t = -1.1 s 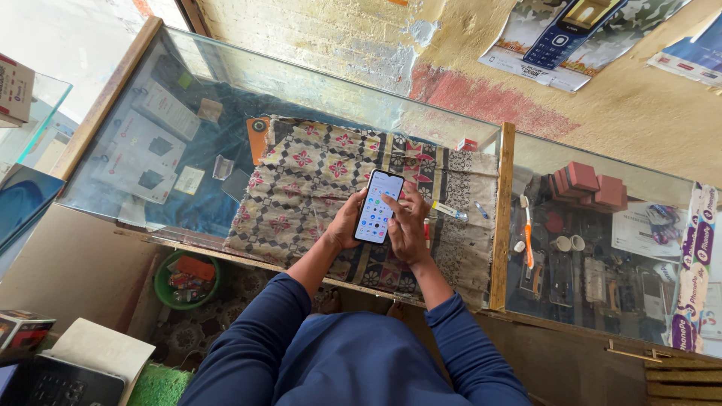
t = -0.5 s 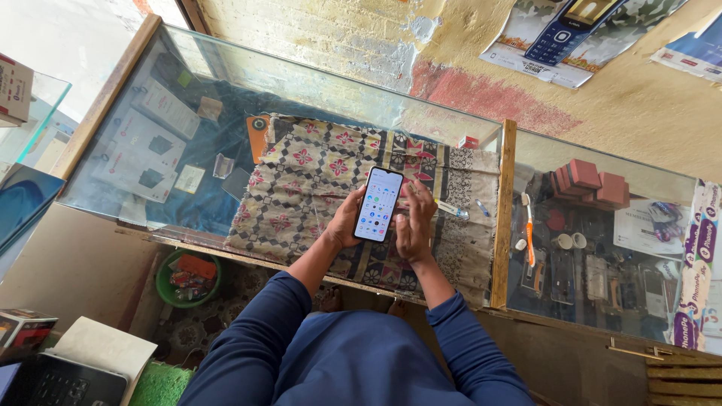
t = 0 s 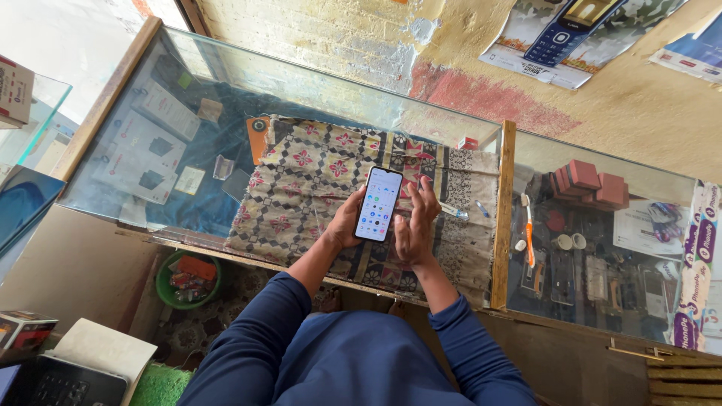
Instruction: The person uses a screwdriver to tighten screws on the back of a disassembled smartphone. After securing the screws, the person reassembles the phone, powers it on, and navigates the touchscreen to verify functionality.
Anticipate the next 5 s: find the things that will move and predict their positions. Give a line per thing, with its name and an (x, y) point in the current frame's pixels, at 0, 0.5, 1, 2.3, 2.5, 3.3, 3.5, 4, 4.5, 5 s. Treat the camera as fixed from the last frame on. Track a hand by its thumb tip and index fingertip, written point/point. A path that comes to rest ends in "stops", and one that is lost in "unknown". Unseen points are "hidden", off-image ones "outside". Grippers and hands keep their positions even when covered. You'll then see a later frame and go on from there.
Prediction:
right hand: (400, 215)/(409, 185) (385, 220)/(386, 191) (397, 228)/(390, 210) (388, 229)/(380, 212) (391, 224)/(388, 200) (395, 222)/(400, 196) (391, 223)/(397, 198) (389, 223)/(399, 194) (380, 219)/(394, 190) (387, 215)/(395, 189)

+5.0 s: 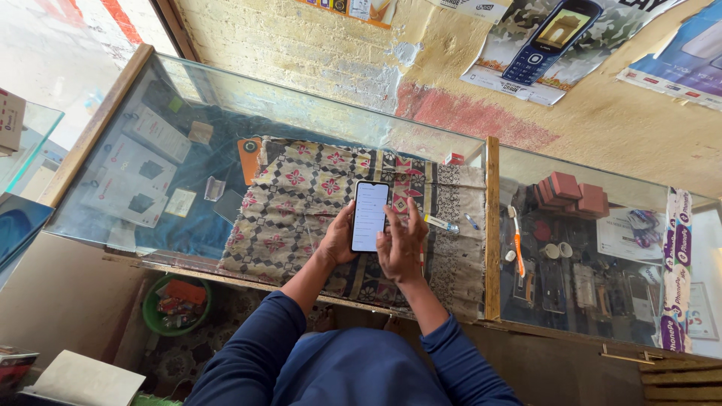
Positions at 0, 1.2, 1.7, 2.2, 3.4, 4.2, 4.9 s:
right hand: (379, 231)/(386, 205) (388, 239)/(394, 216) (388, 241)/(390, 219) (380, 247)/(373, 232) (380, 250)/(367, 236) (387, 240)/(390, 217) (384, 237)/(387, 210)

